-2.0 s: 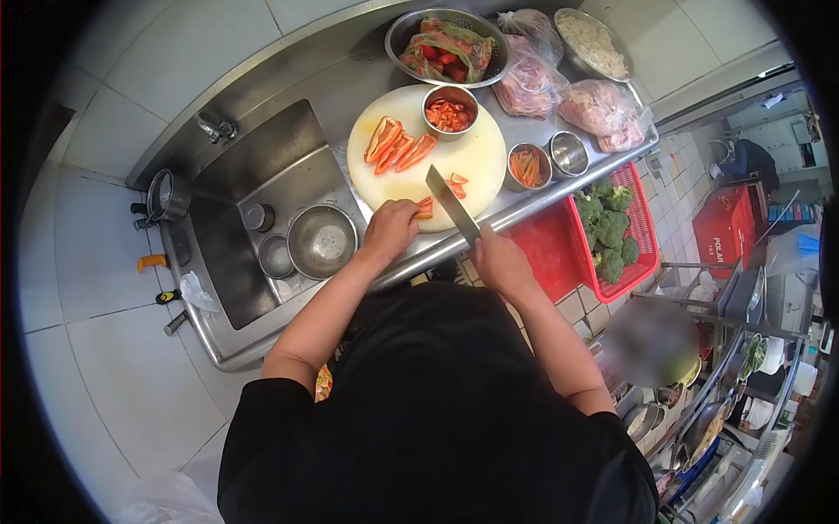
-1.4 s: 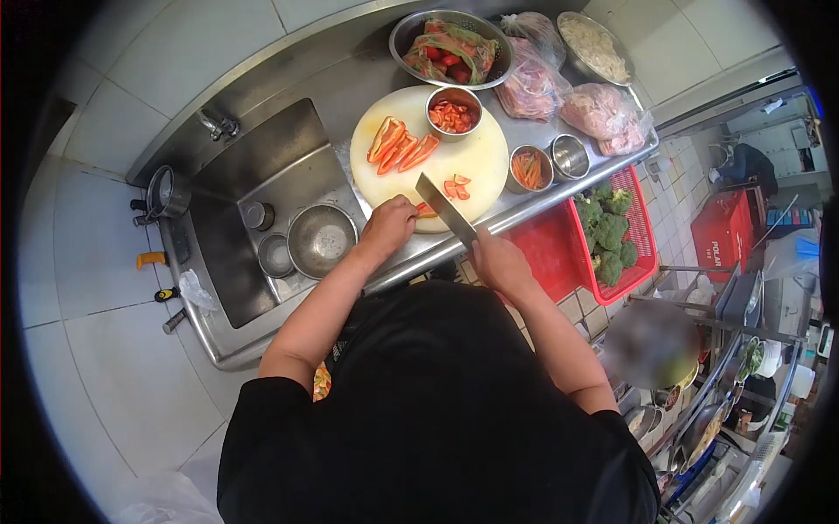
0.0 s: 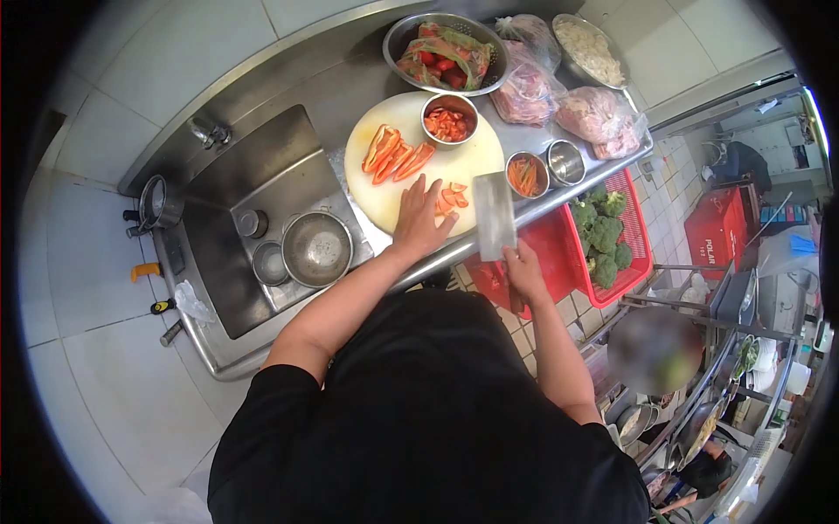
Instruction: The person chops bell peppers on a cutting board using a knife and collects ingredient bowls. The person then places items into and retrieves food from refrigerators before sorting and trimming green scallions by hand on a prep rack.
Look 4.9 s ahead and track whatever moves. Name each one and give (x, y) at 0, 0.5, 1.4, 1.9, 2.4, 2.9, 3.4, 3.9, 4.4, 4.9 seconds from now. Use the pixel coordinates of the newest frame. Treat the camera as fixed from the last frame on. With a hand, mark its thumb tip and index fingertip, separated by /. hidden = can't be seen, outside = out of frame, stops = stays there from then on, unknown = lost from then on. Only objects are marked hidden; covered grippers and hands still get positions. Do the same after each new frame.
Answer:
cleaver with wooden handle: (497, 229) (464, 220) (520, 221) (522, 225) (505, 230) (483, 229) (463, 222) (459, 213) (464, 217) (477, 221)
steel cup of chopped red pepper: (448, 121) (448, 121) (466, 114) (463, 117) (447, 110) stops
bunch of red pepper strips: (448, 200) (449, 181) hidden hidden hidden hidden hidden hidden hidden hidden
bunch of red pepper strips: (414, 161) (414, 161) hidden hidden (418, 158) (425, 204) (426, 208) (423, 209) stops
left hand: (455, 214)/(439, 181) (455, 178)/(451, 166) (457, 144)/(450, 132) (459, 145)/(453, 135) (407, 177)/(404, 172) (403, 209)/(408, 206) (405, 215)/(408, 212) (411, 232)/(409, 227) (403, 224)/(402, 222) (399, 226)/(399, 225)
right hand: (506, 247)/(501, 247) (471, 242)/(469, 239) (529, 245)/(523, 249) (528, 249)/(524, 253) (517, 255)/(513, 258) (503, 259)/(510, 260) (491, 253)/(497, 251) (483, 249)/(491, 244) (495, 246)/(500, 245) (502, 253)/(508, 252)

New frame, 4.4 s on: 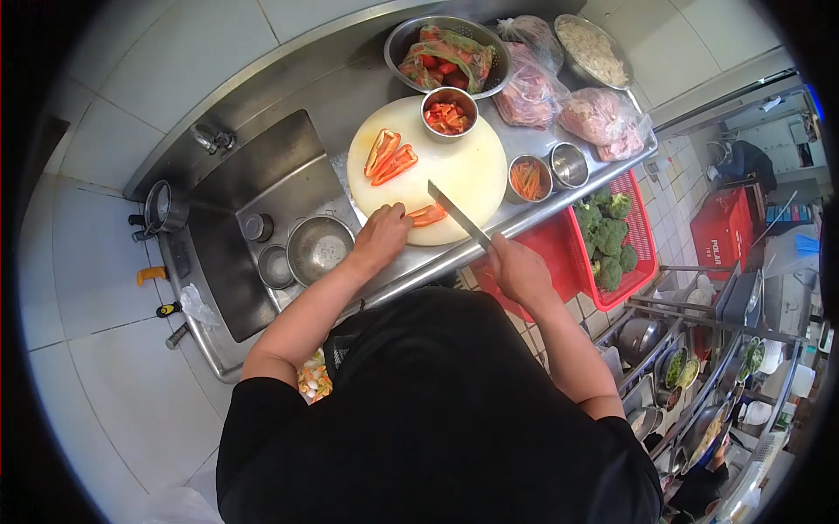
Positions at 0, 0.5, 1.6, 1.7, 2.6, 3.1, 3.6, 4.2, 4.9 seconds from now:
cleaver with wooden handle: (465, 221) (479, 225) (462, 224) (464, 220) (448, 230) (444, 236) (486, 228) (489, 177) (506, 222)
bunch of red pepper strips: (423, 216) (419, 214) (413, 216) (414, 215) (417, 219) (411, 218) (453, 198) hidden hidden
left hand: (405, 229)/(405, 227) (402, 231)/(402, 229) (403, 229)/(405, 226) (406, 228)/(407, 225) (410, 226)/(411, 225) (410, 226)/(406, 222) (466, 207)/(452, 177) (474, 110)/(475, 103) (388, 181)/(384, 175)
right hand: (496, 251)/(502, 249) (504, 257)/(511, 256) (487, 254)/(494, 253) (488, 252)/(494, 251) (476, 257)/(482, 255) (472, 261)/(479, 260) (495, 246)/(489, 248) (498, 197)/(498, 199) (518, 247)/(513, 247)

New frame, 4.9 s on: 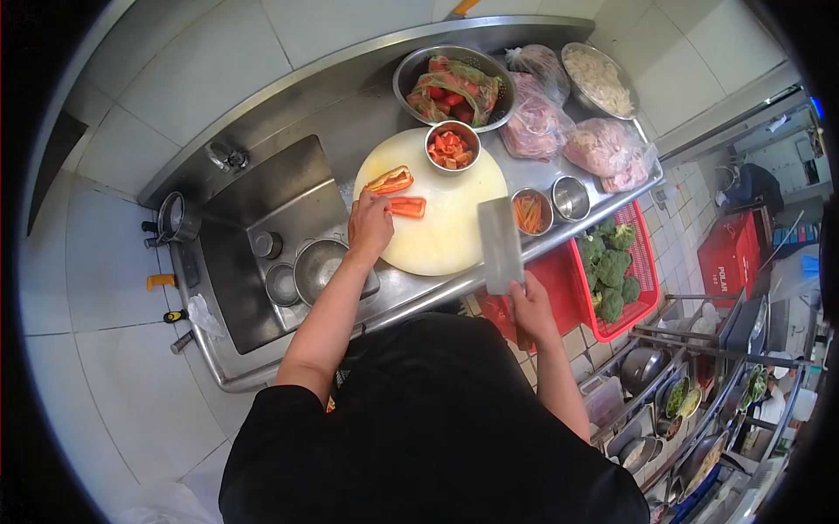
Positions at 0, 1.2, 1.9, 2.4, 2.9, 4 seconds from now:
cleaver with wooden handle: (503, 255) (469, 253) (460, 261) (443, 245) (455, 252) (449, 258)
bunch of red pepper strips: (404, 207) (425, 237) (418, 246) (420, 250) (414, 247) (409, 251)
left hand: (391, 211)/(388, 205) (411, 234)/(411, 231) (409, 255)/(403, 254) (409, 252)/(408, 247) (409, 253)/(400, 252) (406, 252)/(399, 249)
right hand: (514, 280)/(509, 280) (493, 281)/(499, 280) (481, 289)/(488, 287) (470, 278)/(477, 278) (477, 284)/(484, 282) (473, 287)/(481, 286)

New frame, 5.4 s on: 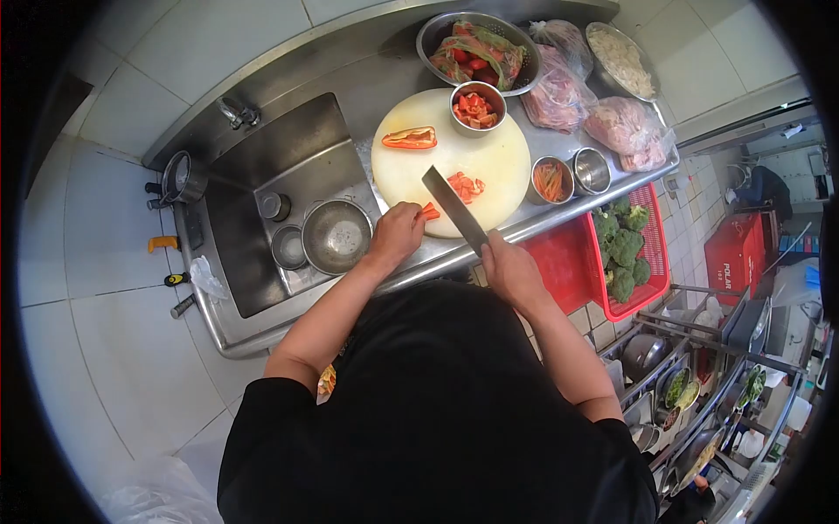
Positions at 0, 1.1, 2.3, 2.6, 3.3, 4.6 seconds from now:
cleaver with wooden handle: (460, 216) (491, 227) (517, 232) (487, 216) (480, 216) (478, 216)
bunch of red pepper strips: (427, 212) (474, 195) hidden hidden hidden hidden
red pepper piece with pale ribs: (409, 138) (409, 138) (413, 139) (424, 157) (436, 212) (436, 214)
smooth red pepper wedge: hidden hidden (418, 147) (423, 169) (421, 156) (421, 156)
left hand: (424, 218)/(421, 213) (489, 202)/(480, 165) (396, 149)/(398, 139) (403, 163)/(407, 159) (417, 211)/(418, 203) (426, 222)/(423, 211)
right hand: (490, 249)/(497, 248) (500, 245)/(496, 246) (530, 258)/(527, 262) (506, 242)/(509, 244) (500, 249)/(507, 251) (502, 249)/(509, 251)

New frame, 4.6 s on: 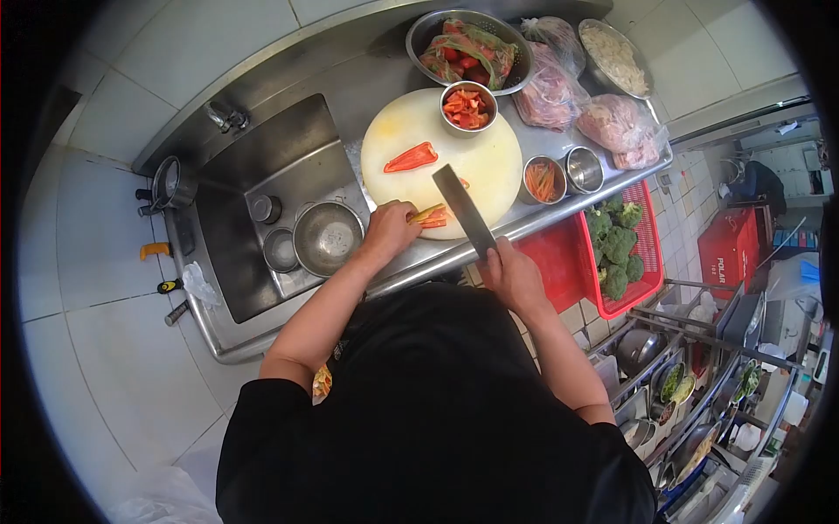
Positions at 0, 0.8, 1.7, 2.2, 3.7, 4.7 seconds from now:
cleaver with wooden handle: (469, 219) (464, 230) (457, 218) (458, 228) (517, 224) (457, 221)
smooth red pepper wedge: (412, 157) (412, 157) (412, 157) (412, 157) (416, 161) (424, 208)
left hand: (417, 225)/(414, 213) (423, 227)/(417, 222) (424, 216)/(419, 214) (420, 215)/(421, 213) (401, 174)/(397, 165) (415, 217)/(411, 214)
right hand: (494, 252)/(501, 253) (489, 253)/(497, 256) (485, 251)/(494, 252) (485, 253)/(493, 253) (532, 251)/(529, 255) (481, 249)/(489, 249)

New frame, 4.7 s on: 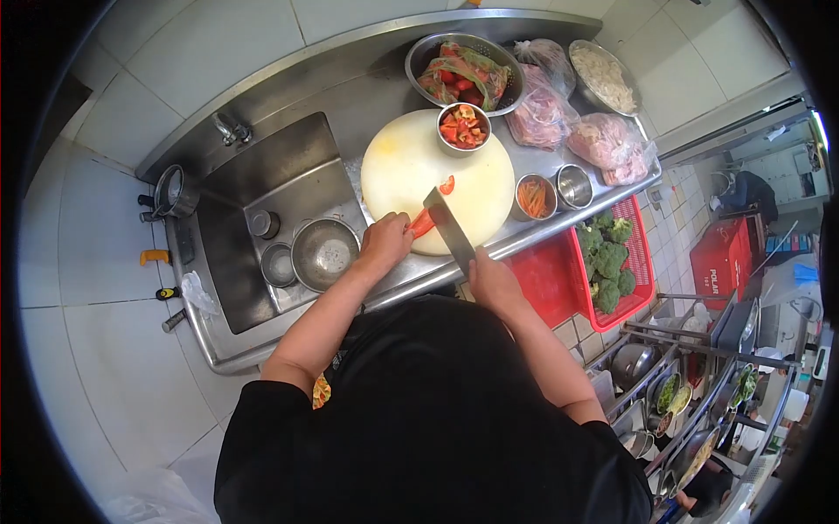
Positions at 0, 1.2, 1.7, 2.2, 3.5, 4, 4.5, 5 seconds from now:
cleaver with wooden handle: (452, 236) (454, 227) (446, 235) (494, 234) (468, 209) (456, 211) stops
steel cup of chopped red pepper: (463, 128) (463, 128) (463, 128) (463, 128) (462, 130) (460, 132) (522, 162) (591, 325)
steel cup of carrot strips: (535, 198) (535, 198) (535, 198) (535, 198) (535, 198) (536, 198) (575, 245) (592, 385)
smooth red pepper wedge: (421, 224) (418, 223) (420, 224) (451, 199) hidden hidden hidden hidden
left hand: (412, 233)/(408, 229) (412, 224)/(410, 222) (410, 226)/(409, 228) (456, 211)/(446, 176) (454, 140)/(465, 132) (448, 160)/(444, 139) (512, 181)/(500, 166) (575, 340)/(573, 330)
right hand: (475, 263)/(483, 263) (479, 260)/(487, 261) (474, 266)/(480, 262) (503, 251)/(500, 255) (489, 245)/(490, 230) (529, 229)/(543, 219) (561, 273)/(578, 272) (575, 408)/(591, 407)

